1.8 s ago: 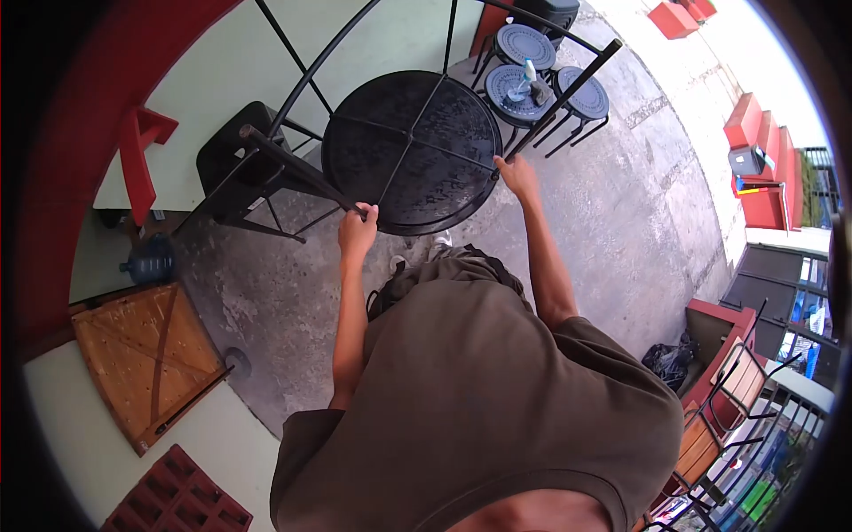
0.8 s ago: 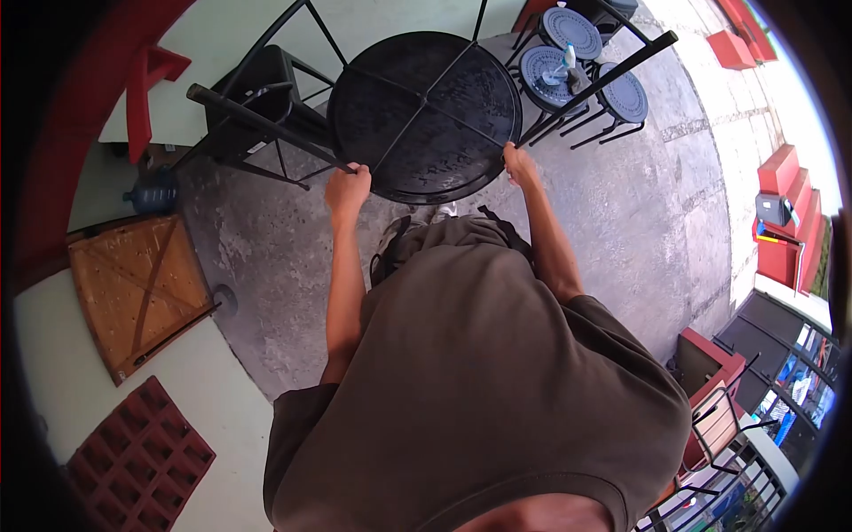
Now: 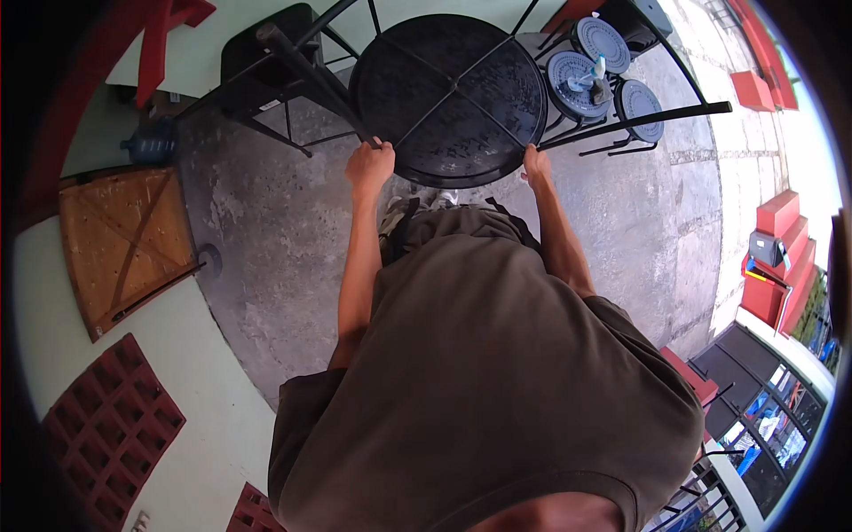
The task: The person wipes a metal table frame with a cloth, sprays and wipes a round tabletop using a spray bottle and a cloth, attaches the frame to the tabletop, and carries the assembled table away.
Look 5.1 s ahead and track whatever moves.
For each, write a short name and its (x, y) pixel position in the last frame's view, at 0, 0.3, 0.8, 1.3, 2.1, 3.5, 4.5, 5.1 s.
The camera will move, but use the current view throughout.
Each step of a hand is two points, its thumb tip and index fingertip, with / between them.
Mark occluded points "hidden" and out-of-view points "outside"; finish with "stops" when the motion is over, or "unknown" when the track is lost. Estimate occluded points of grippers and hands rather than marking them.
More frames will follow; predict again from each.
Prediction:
black metal table frame: (459, 69) (464, 71) (472, 66) (482, 42) (500, 51) (487, 47) (471, 48) (446, 41)
round black tabletop: (449, 101) (444, 99) (442, 99) (420, 100) (391, 104) (429, 92) (453, 79) (473, 90)
left hand: (383, 143)/(377, 149) (385, 146)/(380, 153) (373, 180)/(367, 164) (379, 168)/(388, 162) (376, 158)/(386, 152) (396, 156)/(384, 154) (395, 148)/(383, 154) (398, 149)/(389, 157)
right hand: (528, 143)/(526, 155) (527, 141)/(525, 158) (505, 155)/(512, 170) (396, 165)/(392, 145) (384, 168)/(395, 150) (425, 104)/(436, 61) (442, 104)/(448, 71) (517, 150)/(542, 166)

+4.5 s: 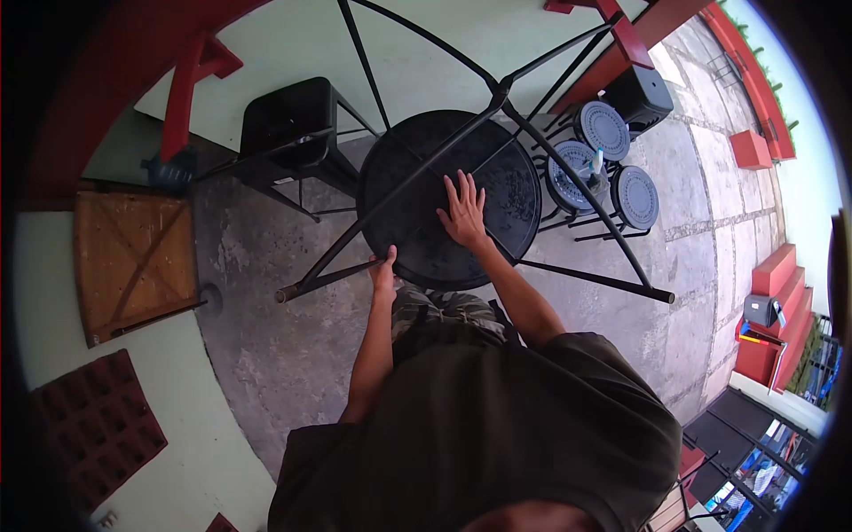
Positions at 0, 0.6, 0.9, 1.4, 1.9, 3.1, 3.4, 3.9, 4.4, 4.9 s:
black metal table frame: (473, 153) (450, 142) (454, 137) (418, 131) (264, 260) (549, 403) (642, 385) (700, 364) (738, 308) (772, 268)
round black tabletop: (449, 199) (454, 201) (457, 208) (457, 224) (445, 273) (608, 402) (655, 420) (686, 417) (724, 366) (772, 307)
left hand: (394, 245)/(383, 248) (397, 248)/(389, 252) (404, 253)/(393, 257) (380, 250)/(383, 241) (373, 309)/(390, 298) (558, 399)/(568, 406) (589, 410)/(595, 422) (630, 395)/(629, 403) (679, 346)/(677, 353) (747, 309)/(738, 297)
right hand: (440, 211)/(448, 178) (507, 254)/(530, 267) (514, 241)/(520, 247) (514, 254)/(523, 253) (476, 367)/(498, 360) (594, 485)/(605, 488) (639, 471)/(640, 476) (695, 437)/(695, 441) (743, 376)/(743, 380) (779, 307)/(780, 312)

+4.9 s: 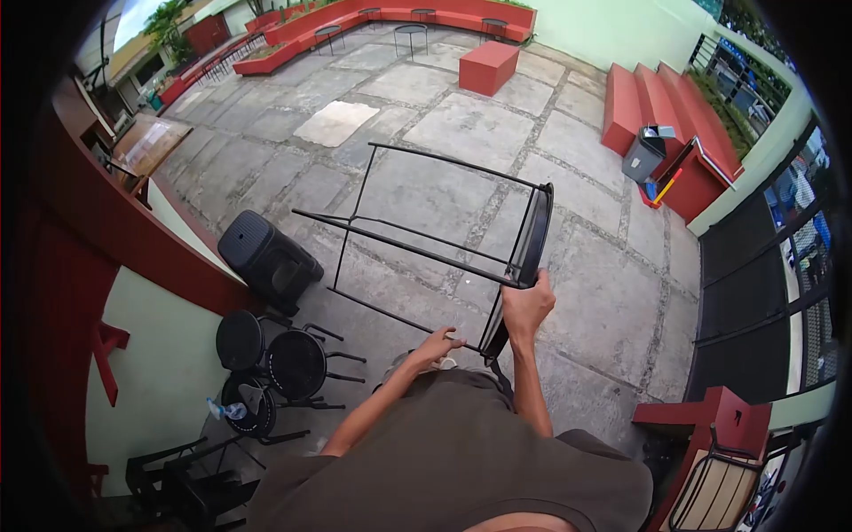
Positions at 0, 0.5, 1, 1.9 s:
black metal table frame: (433, 246) (442, 176) (404, 106) (351, 82)
round black tabletop: (523, 270) (505, 169) (452, 98) (379, 76)
left hand: (472, 343)/(458, 333) (500, 223)/(500, 199) (449, 117)/(448, 113) (362, 75)/(361, 75)
right hand: (509, 276)/(525, 275) (490, 177)/(498, 171) (431, 95)/(442, 93) (414, 83)/(415, 87)

